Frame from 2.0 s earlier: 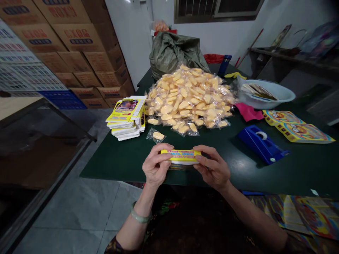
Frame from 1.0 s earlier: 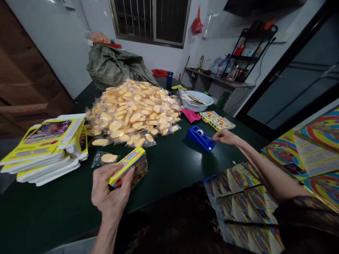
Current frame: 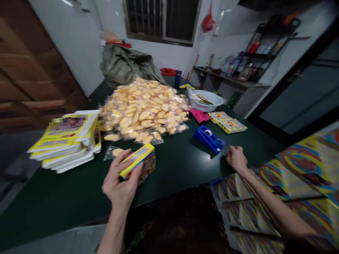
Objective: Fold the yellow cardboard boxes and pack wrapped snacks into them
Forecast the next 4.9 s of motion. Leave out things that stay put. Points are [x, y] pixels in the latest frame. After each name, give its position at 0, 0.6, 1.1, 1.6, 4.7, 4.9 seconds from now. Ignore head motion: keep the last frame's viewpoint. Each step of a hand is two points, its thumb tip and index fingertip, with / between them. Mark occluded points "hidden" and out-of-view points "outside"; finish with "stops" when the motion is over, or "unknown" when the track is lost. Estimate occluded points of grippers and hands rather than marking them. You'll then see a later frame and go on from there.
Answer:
yellow cardboard snack box: [139, 163] [132, 170] [130, 171] [131, 171] hidden hidden
left hand: [142, 165]/[135, 161] [141, 168]/[130, 166] [141, 169]/[128, 167] [137, 172]/[131, 164] [101, 160]/[95, 155] [75, 142]/[52, 138]
right hand: [226, 153]/[229, 155] [145, 166]/[161, 136] [137, 167]/[153, 142] [135, 156]/[143, 165] unknown

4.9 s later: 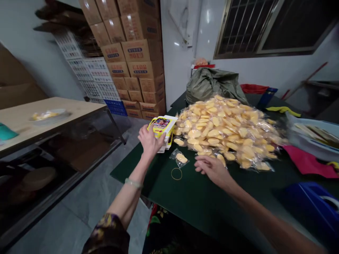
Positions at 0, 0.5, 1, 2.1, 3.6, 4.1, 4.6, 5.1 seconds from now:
yellow cardboard snack box: [162, 126] [161, 124] [163, 128] [220, 182] [216, 189] [220, 193] [214, 196] [214, 194]
left hand: [165, 135]/[156, 128] [162, 139]/[154, 132] [162, 143]/[152, 129] [213, 198]/[211, 181] [198, 174]/[198, 174] [201, 185]/[202, 181] [200, 187]/[206, 186] [209, 195]/[206, 190]
right hand: [197, 161]/[195, 160] [167, 122]/[167, 118] [165, 119]/[170, 118] [235, 195]/[243, 184] [235, 187]/[228, 182] [234, 198]/[230, 191] [234, 205]/[226, 193] [233, 203]/[227, 197]

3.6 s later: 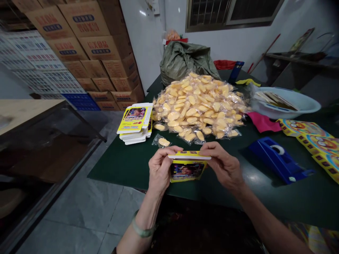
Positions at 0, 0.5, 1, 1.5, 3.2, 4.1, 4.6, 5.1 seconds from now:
yellow cardboard snack box: [188, 166] [193, 169] [187, 174] [187, 172] [202, 168] [190, 167] [191, 173] [187, 168]
left hand: [174, 155]/[174, 155] [177, 165]/[178, 161] [177, 167]/[182, 165] [187, 171]/[183, 168] [191, 169]/[188, 162] [192, 167]/[182, 161] [193, 172]/[186, 167] [188, 170]/[184, 164]
right hand: [208, 158]/[201, 155] [208, 168]/[203, 163] [208, 173]/[200, 166] [208, 172]/[201, 169] [302, 172]/[313, 176] [198, 166]/[211, 143] [191, 161]/[199, 151] [189, 164]/[196, 145]

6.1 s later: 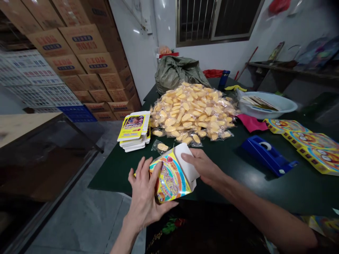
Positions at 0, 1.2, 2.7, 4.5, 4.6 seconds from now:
yellow cardboard snack box: [172, 176] [177, 157] [183, 161] [148, 166] [151, 163]
handful of wrapped yellow snacks: hidden [216, 117] [199, 143] hidden hidden
single wrapped yellow snack: [163, 147] [163, 147] [163, 147] hidden [168, 139]
left hand: [175, 197]/[160, 163] [177, 173]/[167, 149] [183, 175]/[177, 153] [160, 173]/[126, 166] [163, 172]/[130, 164]
right hand: [178, 155]/[178, 161] [218, 114]/[220, 108] [193, 139]/[200, 141] [162, 142]/[167, 145] [167, 136]/[173, 141]

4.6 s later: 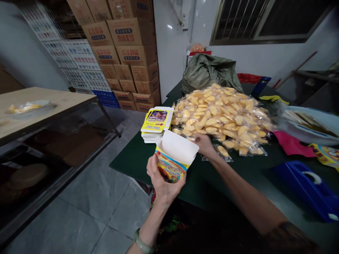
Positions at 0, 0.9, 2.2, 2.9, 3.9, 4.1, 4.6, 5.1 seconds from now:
yellow cardboard snack box: [173, 159] [188, 166] [187, 167] [190, 170] [203, 163] stops
left hand: [182, 171]/[154, 155] [179, 151]/[165, 142] [176, 156]/[174, 151] [180, 168]/[179, 165] [201, 162]/[197, 155] [202, 162]/[198, 154] stops

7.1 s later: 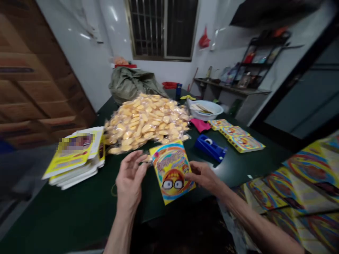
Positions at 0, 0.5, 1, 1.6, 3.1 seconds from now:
yellow cardboard snack box: [173, 171] [228, 122] hidden hidden [214, 132]
yellow cardboard snack box: [74, 149] [74, 149] [74, 149] [75, 149] [139, 169]
left hand: [145, 162]/[137, 154] [125, 172]/[119, 171] [89, 162]/[63, 162] [95, 163]/[76, 158] [142, 183]/[140, 172]
right hand: [186, 172]/[185, 167] [231, 118]/[230, 120] unknown

